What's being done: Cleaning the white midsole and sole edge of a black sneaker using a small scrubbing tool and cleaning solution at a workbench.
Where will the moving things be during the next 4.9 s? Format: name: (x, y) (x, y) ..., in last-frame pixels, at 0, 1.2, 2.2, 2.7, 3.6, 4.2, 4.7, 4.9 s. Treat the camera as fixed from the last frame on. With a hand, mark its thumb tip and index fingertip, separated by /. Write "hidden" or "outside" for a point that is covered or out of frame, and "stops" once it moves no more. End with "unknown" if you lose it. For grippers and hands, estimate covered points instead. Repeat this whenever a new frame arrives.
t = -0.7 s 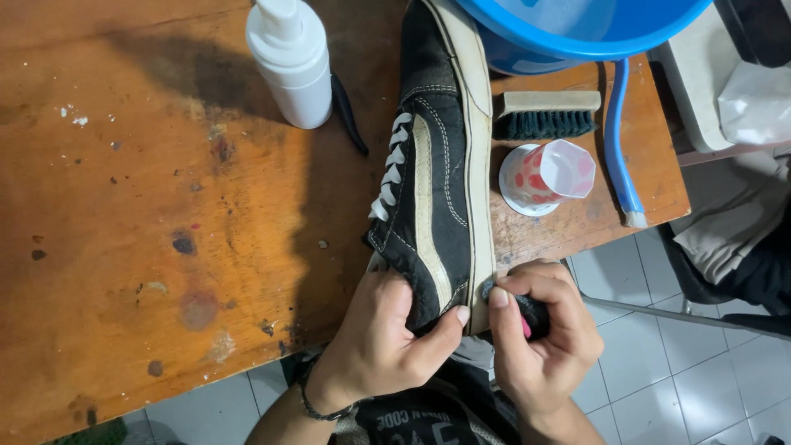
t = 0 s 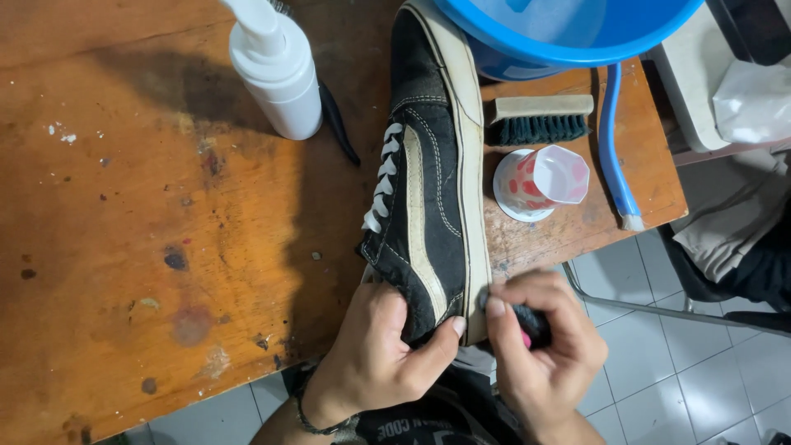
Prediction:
black sneaker with white stripe: (429, 176) (427, 187) (431, 181) (433, 184) stops
dark gray scrubbing pad: (524, 321) (525, 328) (512, 355) (512, 355) (512, 300) (508, 299) (507, 291) (510, 293)
left hand: (450, 325)/(406, 319) (448, 330)/(425, 280) (448, 331)/(421, 296) (451, 330)/(421, 297) (443, 331)/(414, 262) (451, 324)/(419, 277) (446, 326)/(412, 267) (449, 325)/(412, 284)
right hand: (496, 297)/(497, 299) (499, 303)/(497, 310) (485, 322)/(484, 330) (483, 319)/(483, 331) (480, 276)/(477, 279) (496, 293)/(517, 301) (492, 287)/(491, 277) (493, 291)/(488, 264)

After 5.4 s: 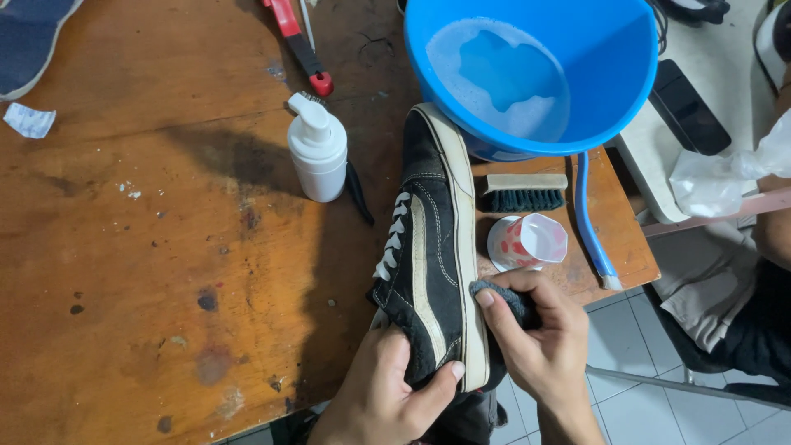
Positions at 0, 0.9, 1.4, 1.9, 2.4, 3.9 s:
black sneaker with white stripe: (435, 247) (433, 240) (428, 245) (430, 272) (426, 262) (432, 271)
dark gray scrubbing pad: (508, 302) (513, 333) (508, 334) (497, 382) (495, 357) (588, 443)
left hand: (454, 364)/(444, 362) (453, 366)/(418, 361) (460, 306)/(450, 235) (449, 335)/(422, 258) (455, 316)/(444, 258) (562, 442)/(557, 439)
right hand: (485, 294)/(488, 289) (490, 315)/(485, 305) (480, 318)/(480, 312) (488, 390)/(477, 356) (485, 344)/(482, 325) outside

